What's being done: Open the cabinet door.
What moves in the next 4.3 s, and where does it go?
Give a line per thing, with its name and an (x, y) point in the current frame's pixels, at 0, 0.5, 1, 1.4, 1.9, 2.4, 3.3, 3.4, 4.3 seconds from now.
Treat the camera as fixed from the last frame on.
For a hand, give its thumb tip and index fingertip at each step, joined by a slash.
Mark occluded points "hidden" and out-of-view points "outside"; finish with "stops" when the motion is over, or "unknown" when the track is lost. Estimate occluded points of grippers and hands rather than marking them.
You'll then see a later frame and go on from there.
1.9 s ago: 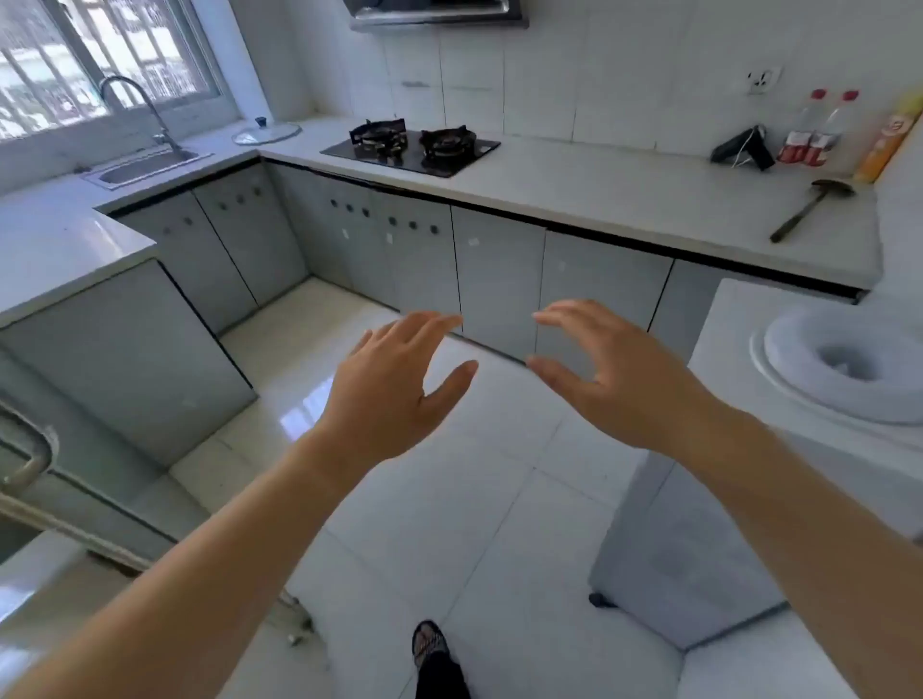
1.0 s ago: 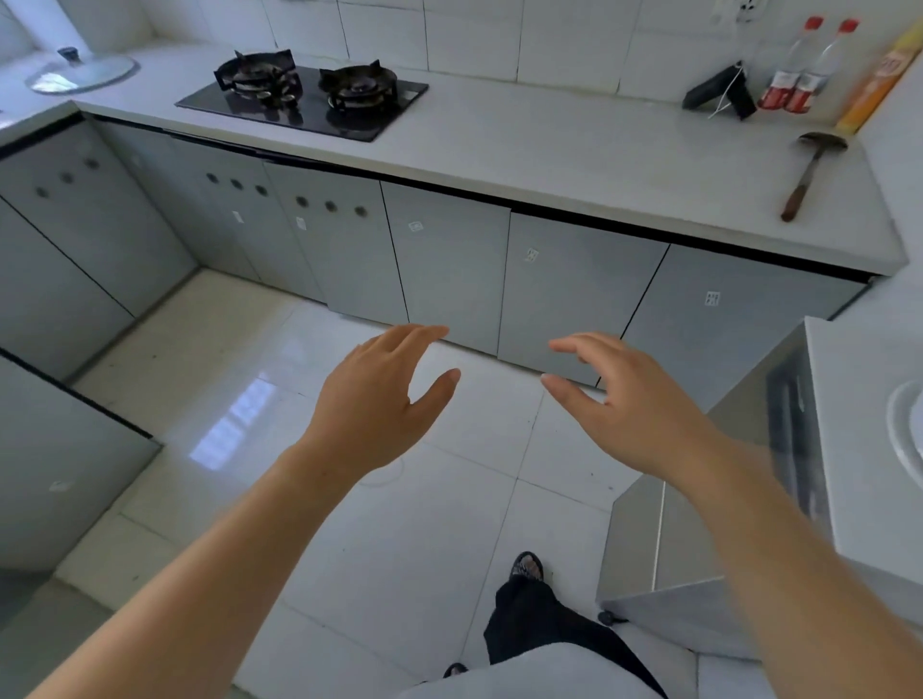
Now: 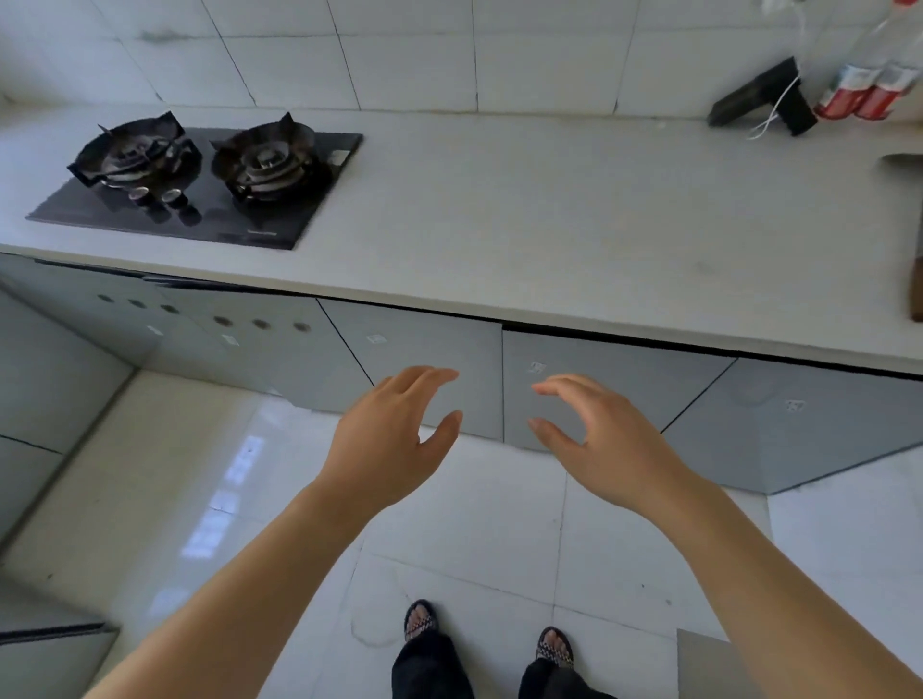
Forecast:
grey cabinet door with black trim: (613, 392) (613, 392) (613, 392) (613, 392) (588, 394) (584, 401) (556, 418) (555, 418) (558, 478)
left hand: (459, 409)/(459, 366) (441, 347)/(454, 318) (478, 364)/(485, 337) (486, 359)/(489, 331) (485, 352)/(485, 318) (483, 351)/(487, 320) (504, 379)/(512, 376) (504, 380)/(513, 377) (528, 469)/(532, 470)
right hand: (530, 414)/(529, 383) (500, 364)/(519, 348) (510, 371)/(521, 350) (524, 364)/(538, 343) (539, 352)/(555, 329) (536, 359)/(552, 337) (543, 371)/(567, 354) (537, 362)/(554, 346) (567, 438)/(568, 430)

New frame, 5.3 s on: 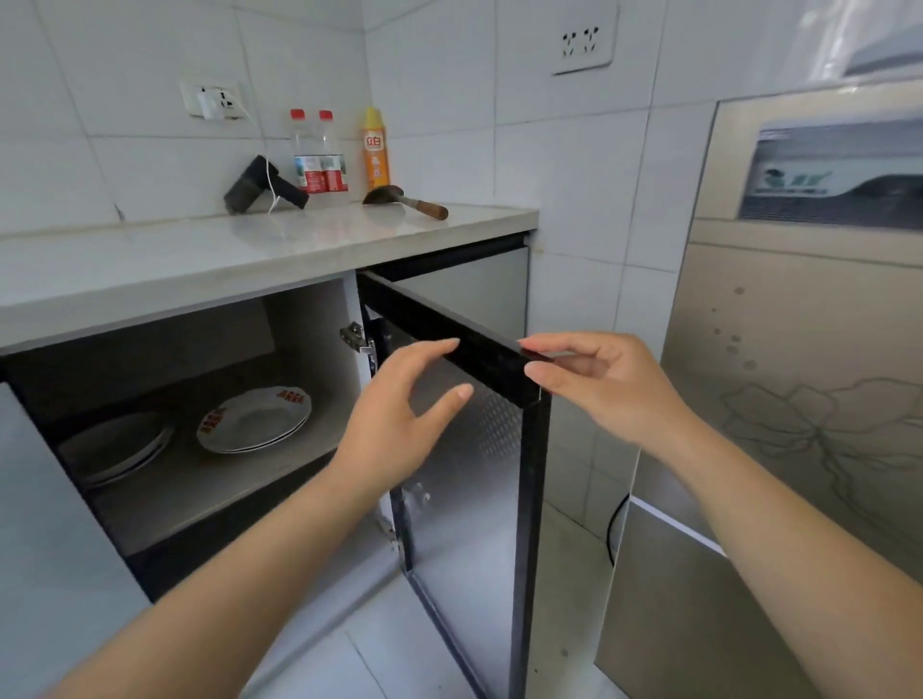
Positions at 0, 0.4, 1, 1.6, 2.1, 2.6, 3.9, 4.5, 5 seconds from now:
grey cabinet door with black trim: (461, 504) (488, 473) (499, 468) (473, 484) (293, 451) stops
grey cabinet door with black trim: (50, 562) (50, 562) (50, 562) (50, 562) (50, 562) (50, 562) outside outside outside
left hand: (469, 386)/(462, 334) (508, 337)/(505, 298) (521, 327)/(513, 289) (440, 385)/(435, 340) (112, 508)/(113, 448) outside outside outside outside
right hand: (525, 368)/(514, 345) (576, 361)/(573, 324) (589, 352)/(587, 317) (521, 359)/(523, 328) (226, 489)/(235, 447) outside/(29, 417) outside/(4, 445) outside outside

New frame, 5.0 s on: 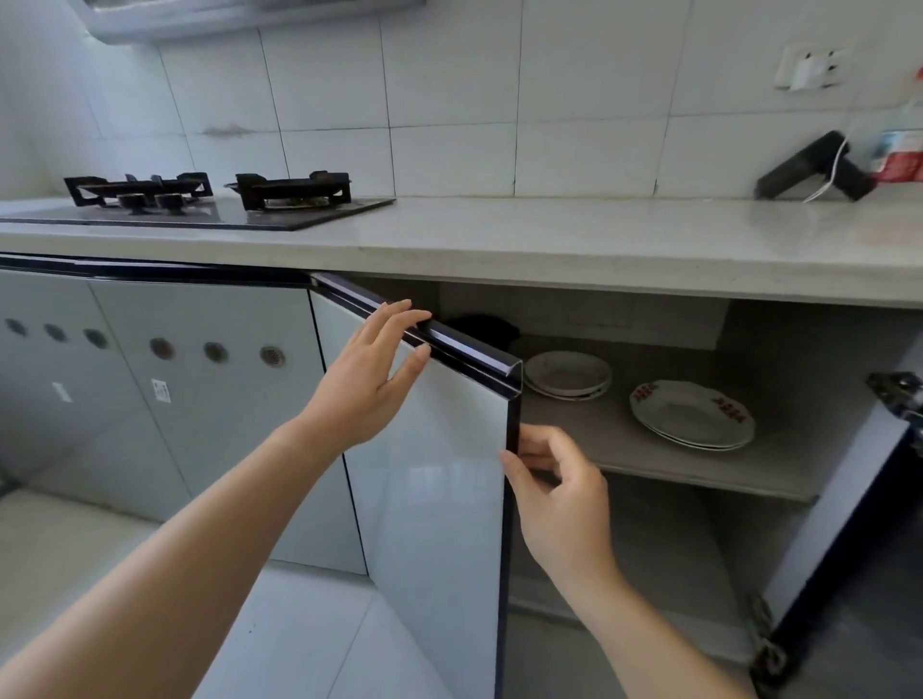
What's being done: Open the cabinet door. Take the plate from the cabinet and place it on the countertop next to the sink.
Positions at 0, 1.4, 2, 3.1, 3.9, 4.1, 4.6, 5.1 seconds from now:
grey cabinet door with black trim: (425, 483) (287, 527) (234, 532) (190, 478) stops
stack of white plates with red and orange pattern: (691, 414) (691, 414) (691, 414) (691, 414) (691, 414) (691, 414) (689, 410) (700, 432)
left hand: (427, 347)/(429, 310) (134, 439)/(177, 399) outside (324, 434)/(332, 390) (602, 456)/(610, 437) (630, 439)/(628, 431) (650, 432)/(650, 426) (660, 426)/(653, 413)
right hand: (497, 454)/(499, 435) (209, 365)/(209, 348) (115, 389)/(123, 345) (401, 430)/(395, 394) (659, 448)/(664, 432) (703, 451)/(714, 435) (703, 457)/(700, 448) (718, 478)/(712, 473)

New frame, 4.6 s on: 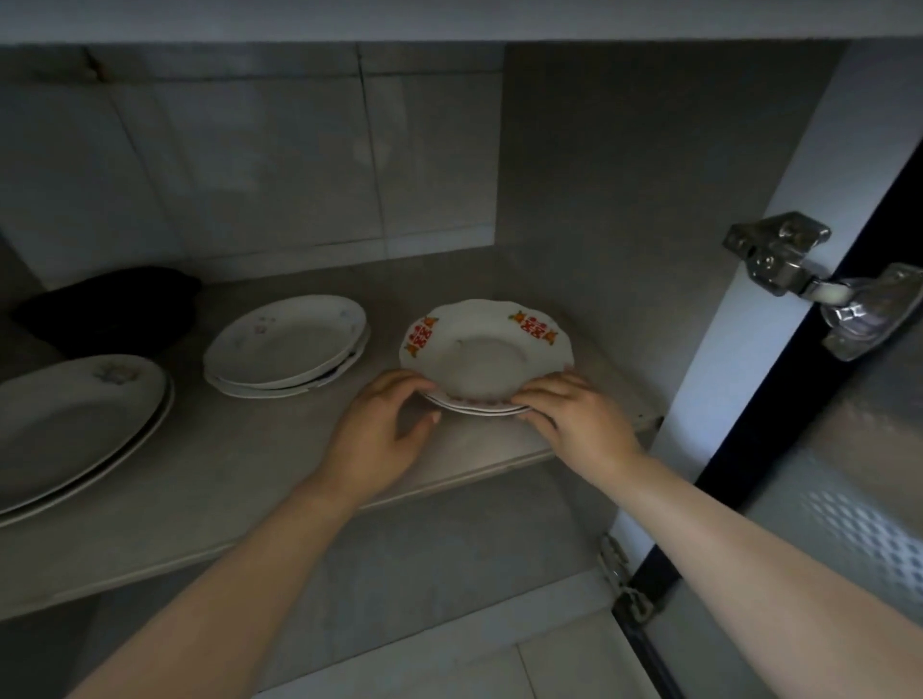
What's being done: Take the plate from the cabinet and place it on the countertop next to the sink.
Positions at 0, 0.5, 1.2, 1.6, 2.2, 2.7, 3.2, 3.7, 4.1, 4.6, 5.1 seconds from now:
stack of white plates with red and orange pattern: (486, 355) (510, 391) (520, 413) (512, 433) (499, 488) (291, 629) hidden hidden hidden hidden hidden
left hand: (437, 417)/(436, 398) (449, 401)/(435, 376) (450, 429)/(452, 395) (440, 456)/(437, 410) (425, 521)/(401, 451) outside/(130, 607) unknown
right hand: (520, 420)/(514, 406) (553, 461)/(540, 447) (590, 427)/(594, 404) (587, 449)/(580, 402) (587, 495)/(582, 426) (414, 597)/(405, 500) outside unknown

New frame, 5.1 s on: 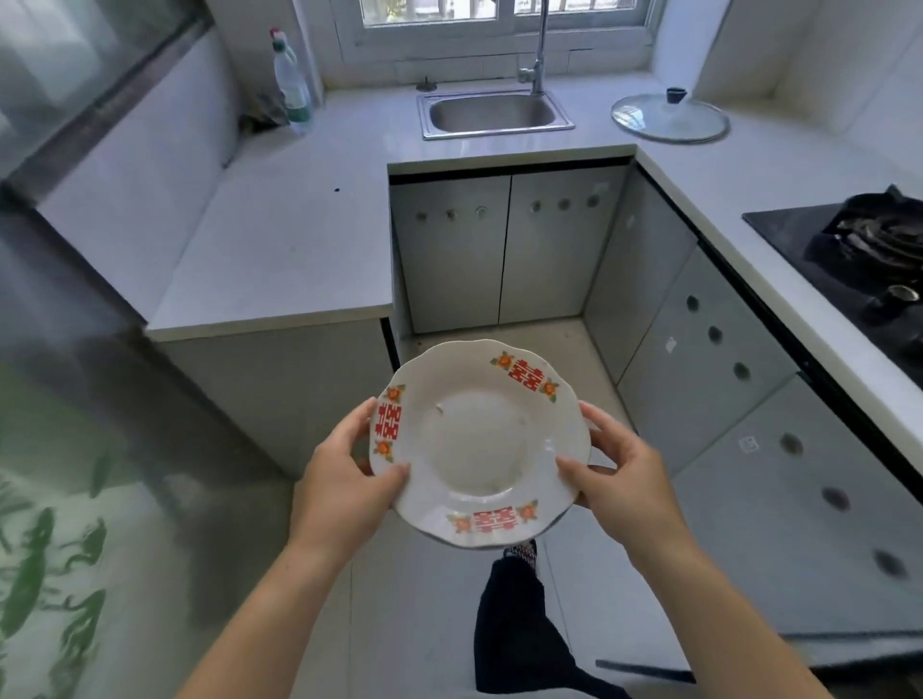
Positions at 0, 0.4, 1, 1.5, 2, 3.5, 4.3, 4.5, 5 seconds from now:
stack of white plates with red and orange pattern: (479, 442) (531, 269) (490, 154) (456, 120) (446, 91) (371, 108) stops
left hand: (409, 469)/(379, 395) (487, 266)/(467, 220) (455, 150)/(439, 120) (424, 113)/(414, 87) (426, 77)/(407, 63) (354, 102)/(340, 93) (360, 99)/(345, 90) (374, 101)/(371, 98) (374, 110)/(375, 107)
right hand: (558, 460)/(572, 398) (592, 267)/(604, 229) (530, 137)/(539, 110) (488, 103)/(493, 83) (475, 71)/(476, 57) (393, 92)/(392, 84) (386, 93)/(382, 89) (385, 100)/(381, 101) (388, 106)/(386, 106)

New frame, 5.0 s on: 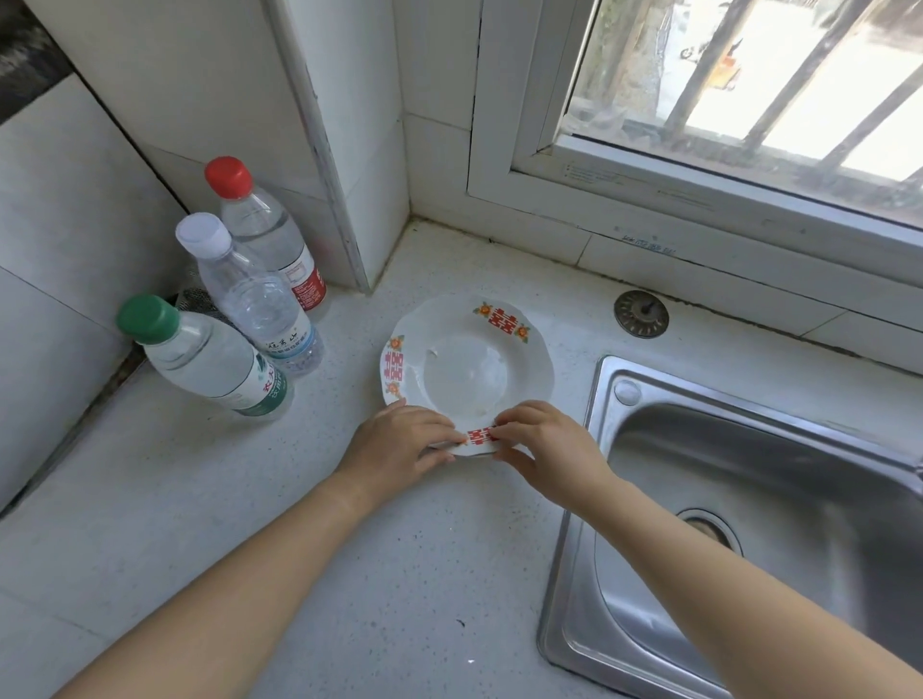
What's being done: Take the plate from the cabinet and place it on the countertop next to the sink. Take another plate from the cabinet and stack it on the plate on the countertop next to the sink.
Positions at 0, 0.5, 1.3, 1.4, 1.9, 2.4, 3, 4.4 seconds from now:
stack of white plates with red and orange pattern: (466, 373) (465, 314) (461, 284) (461, 284) (461, 284) (461, 284) (461, 284) hidden
left hand: (451, 458)/(460, 437) (448, 388)/(451, 372) (439, 352)/(431, 317) (428, 361)/(423, 330) (472, 560)/(462, 500) outside unknown
right hand: (496, 454)/(493, 436) (493, 387)/(493, 367) (495, 364)/(497, 331) (496, 388)/(500, 353) (538, 600)/(519, 525) outside unknown

